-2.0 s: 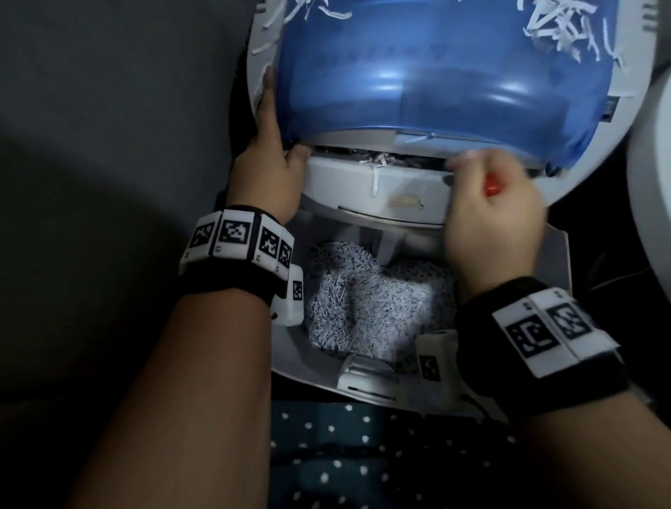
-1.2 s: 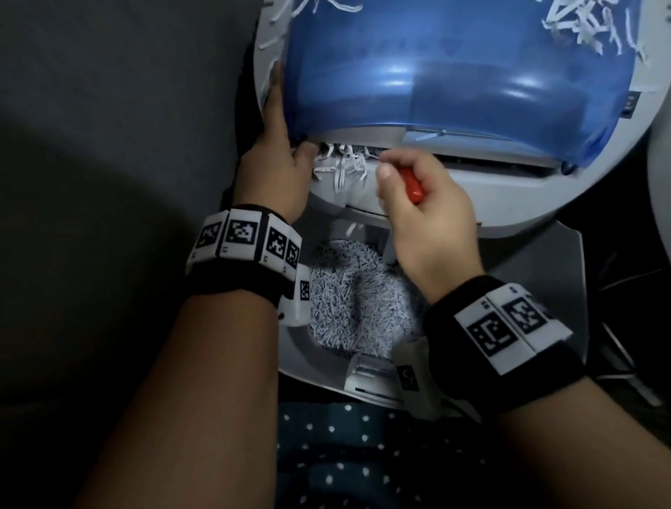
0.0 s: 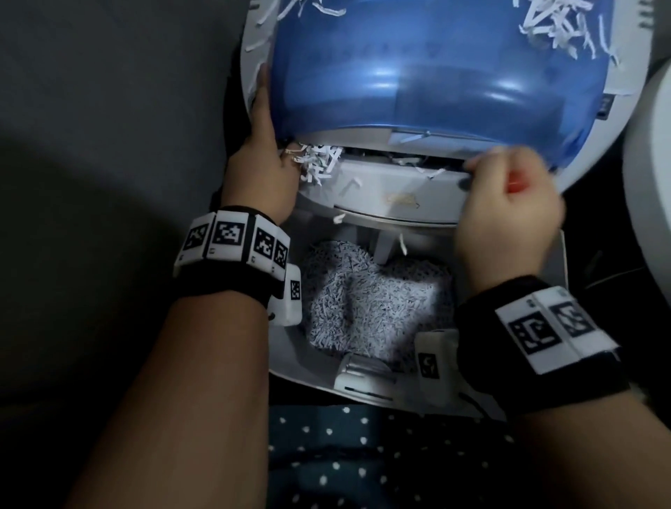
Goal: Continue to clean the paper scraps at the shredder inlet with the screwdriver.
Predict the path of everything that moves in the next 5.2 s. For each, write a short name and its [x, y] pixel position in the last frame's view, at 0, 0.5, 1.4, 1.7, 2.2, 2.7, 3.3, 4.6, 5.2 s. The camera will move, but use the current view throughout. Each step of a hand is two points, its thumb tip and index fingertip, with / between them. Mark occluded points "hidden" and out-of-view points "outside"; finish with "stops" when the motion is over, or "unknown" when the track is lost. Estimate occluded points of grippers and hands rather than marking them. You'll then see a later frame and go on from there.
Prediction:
red-handled screwdriver: [515, 182] [413, 189] [445, 176] [426, 178] [485, 168] [473, 175] [370, 187] [475, 150] [462, 165]
right hand: [497, 144]/[464, 163] [386, 154]/[372, 180] [409, 125]/[380, 179] [390, 141]/[367, 177] [450, 108]/[407, 155] [434, 130]/[407, 180] [335, 151]/[328, 180] [452, 84]/[423, 154] [435, 124]/[413, 164]

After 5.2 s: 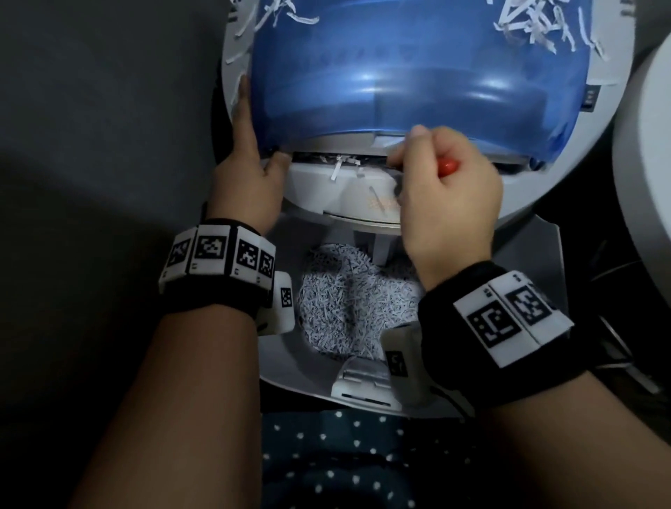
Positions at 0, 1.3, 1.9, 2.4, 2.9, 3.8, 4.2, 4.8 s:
red-handled screwdriver: [446, 166] [382, 182] [421, 169] [404, 182] [354, 188] [394, 175] [428, 170] [472, 164]
right hand: [415, 127]/[397, 168] [342, 139]/[332, 176] [378, 123]/[351, 170] [364, 127]/[360, 182] [315, 146]/[315, 187] [360, 140]/[359, 173] [389, 127]/[375, 176] [428, 130]/[399, 162]

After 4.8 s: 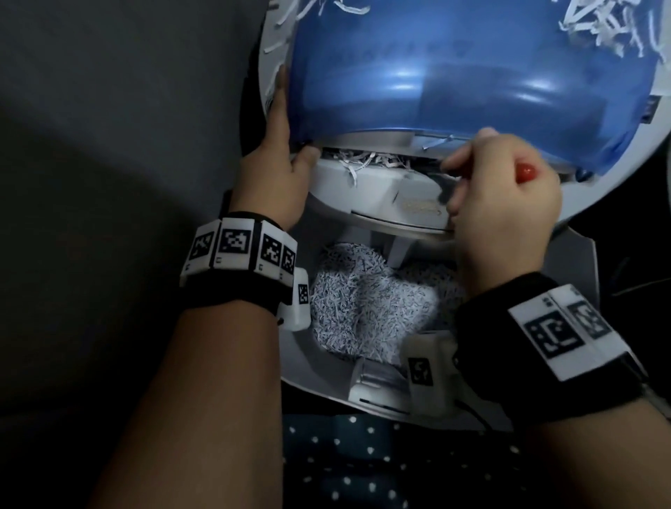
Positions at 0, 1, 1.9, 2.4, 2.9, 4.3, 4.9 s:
red-handled screwdriver: [522, 172] [488, 180] [387, 201] [440, 183] [523, 186] [408, 195] [424, 181]
right hand: [475, 133]/[442, 165] [445, 120]/[409, 173] [357, 163]/[349, 188] [414, 149]/[402, 174] [495, 120]/[446, 179] [377, 163]/[366, 177] [402, 145]/[399, 160]

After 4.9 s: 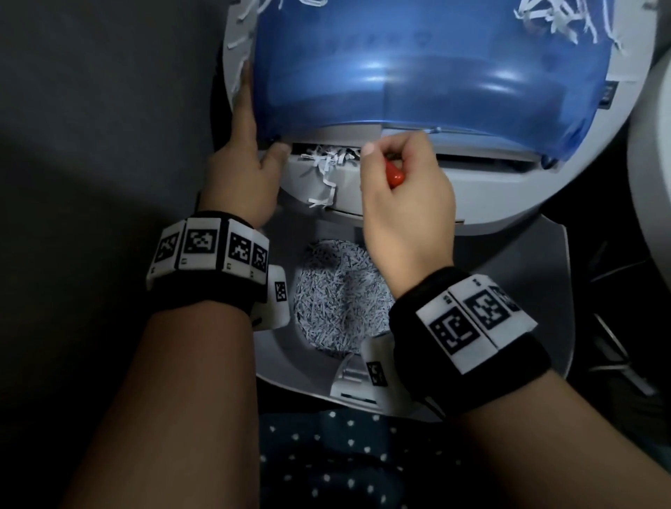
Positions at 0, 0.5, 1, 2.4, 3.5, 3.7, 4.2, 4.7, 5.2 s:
red-handled screwdriver: [393, 173] [387, 162] [386, 169] [527, 152] [393, 173] [397, 175] [407, 170] [367, 182] [385, 181]
right hand: [369, 138]/[368, 153] [398, 117]/[381, 164] [350, 118]/[346, 163] [513, 103]/[470, 160] [355, 125]/[339, 162] [356, 136]/[349, 186] [367, 119]/[358, 170] [332, 144]/[324, 176] [359, 151]/[355, 175]

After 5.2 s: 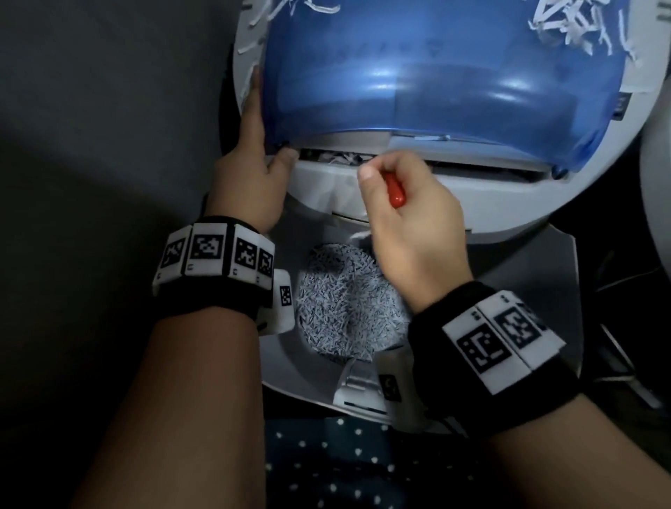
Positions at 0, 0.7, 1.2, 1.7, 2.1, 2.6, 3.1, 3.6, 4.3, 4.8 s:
red-handled screwdriver: [393, 189] [368, 198] [376, 182] [437, 171] [444, 173] [541, 158] [448, 177] [346, 195] [382, 180] [393, 187]
right hand: [368, 158]/[363, 182] [335, 172]/[323, 186] [388, 135]/[353, 180] [400, 120]/[376, 176] [407, 123]/[389, 182] [514, 105]/[455, 165] [417, 134]/[394, 175] [315, 176]/[303, 170] [343, 132]/[327, 172] [359, 142]/[352, 189]

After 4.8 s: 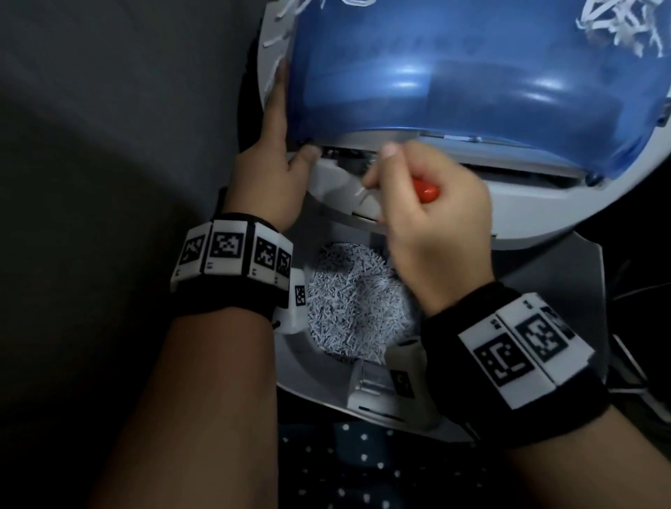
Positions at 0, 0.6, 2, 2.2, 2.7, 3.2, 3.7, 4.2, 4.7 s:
red-handled screwdriver: [423, 190] [433, 185] [539, 180] [491, 198] [439, 183] [470, 170] [416, 188] [454, 177] [592, 167]
right hand: [390, 142]/[378, 190] [395, 140]/[379, 178] [502, 132]/[463, 176] [445, 154]/[423, 193] [395, 143]/[365, 170] [433, 128]/[401, 173] [379, 146]/[360, 183] [413, 132]/[396, 178] [557, 122]/[499, 177]

